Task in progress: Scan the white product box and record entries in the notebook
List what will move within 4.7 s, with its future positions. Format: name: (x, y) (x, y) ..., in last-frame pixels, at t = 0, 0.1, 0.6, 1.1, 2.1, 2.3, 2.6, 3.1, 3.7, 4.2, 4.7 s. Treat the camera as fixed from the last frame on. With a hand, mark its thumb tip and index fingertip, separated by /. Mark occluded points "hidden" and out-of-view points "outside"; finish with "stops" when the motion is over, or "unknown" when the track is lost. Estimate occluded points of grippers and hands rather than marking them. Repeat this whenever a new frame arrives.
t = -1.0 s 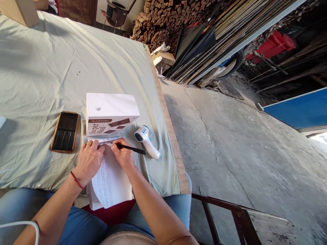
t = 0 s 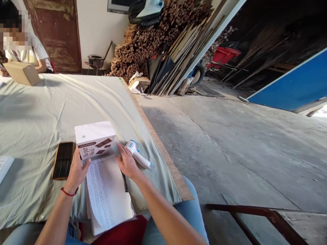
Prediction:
white and blue handheld scanner: (137, 154) (137, 154) (133, 148) (119, 147) (112, 149) (128, 150) (146, 152) (137, 151) (132, 156) stops
black pen: (125, 181) (125, 181) (125, 181) (125, 181) (125, 181) (125, 181) (125, 181) (125, 181) (121, 170) (110, 163) (108, 162)
right hand: (118, 157)/(113, 145) (113, 157)/(107, 145) (131, 156)/(131, 146) (112, 152)/(112, 158) (104, 152)/(106, 158) (118, 156)/(116, 157) (133, 158)/(130, 155) (136, 158)/(138, 149) (130, 165)/(127, 166) (109, 165)/(109, 165) (108, 166)/(109, 168)

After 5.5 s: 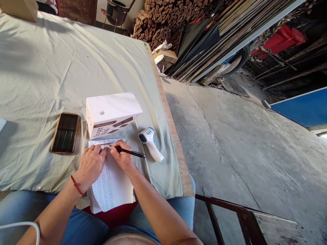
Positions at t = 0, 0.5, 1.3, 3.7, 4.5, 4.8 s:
white Super Meal box: (112, 114) (112, 114) (112, 114) (105, 117) (101, 116) (101, 116)
white and blue handheld scanner: (150, 144) (150, 144) (150, 144) (150, 144) (126, 144) (118, 143)
black pen: (129, 152) (130, 152) (131, 152) (155, 167) stops
left hand: (104, 154)/(106, 152) (103, 154)/(106, 152) (103, 155)/(106, 151) (95, 133)/(92, 122) (90, 130)/(89, 120) (92, 131)/(91, 123)

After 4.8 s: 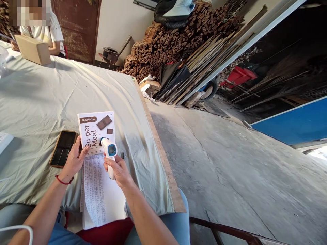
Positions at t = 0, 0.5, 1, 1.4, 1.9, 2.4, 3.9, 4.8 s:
white Super Meal box: (97, 133) (96, 132) (97, 133) (99, 131) (101, 127) (104, 130) stops
white and blue handheld scanner: (110, 154) (109, 155) (122, 157) (135, 151) (140, 154) (144, 160) stops
black pen: (123, 158) (123, 158) (123, 158) (123, 158) (123, 158) (128, 165) (118, 163) (120, 164)
left hand: (90, 145)/(89, 139) (91, 146)/(89, 138) (91, 147)/(89, 138) (91, 147)/(83, 133) (92, 143)/(84, 131) (88, 148)/(84, 146) (101, 171)/(102, 169) (100, 171)/(102, 169)
right hand: (105, 159)/(105, 159) (104, 158)/(104, 159) (117, 163)/(115, 167) (131, 159)/(132, 154) (132, 162)/(136, 156) (129, 163)/(127, 155) (107, 163)/(108, 165) (108, 162)/(109, 164)

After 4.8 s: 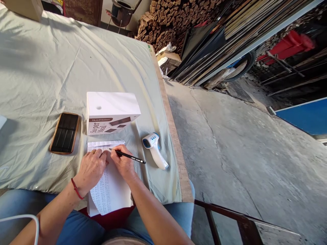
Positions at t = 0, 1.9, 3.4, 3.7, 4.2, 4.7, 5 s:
white and blue handheld scanner: (154, 150) (150, 143) (122, 146) (146, 154) (156, 148) (156, 152) (156, 152)
right hand: (113, 150)/(114, 153) (146, 148)/(151, 142) (117, 145)/(114, 147) (140, 153)/(128, 155) (149, 152)/(145, 147) (138, 151)/(130, 146) (136, 151)/(131, 151)

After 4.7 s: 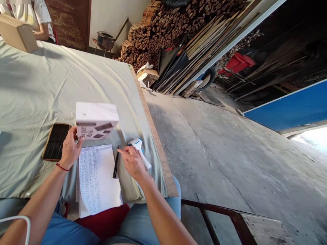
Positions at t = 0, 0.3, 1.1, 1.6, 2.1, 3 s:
black pen: (116, 163) (117, 159) (115, 157) stops
left hand: (84, 137)/(78, 129) (85, 146)/(81, 144) (92, 163)/(95, 164) stops
right hand: (125, 154)/(118, 150) (123, 154)/(119, 155) (102, 156)/(102, 158) stops

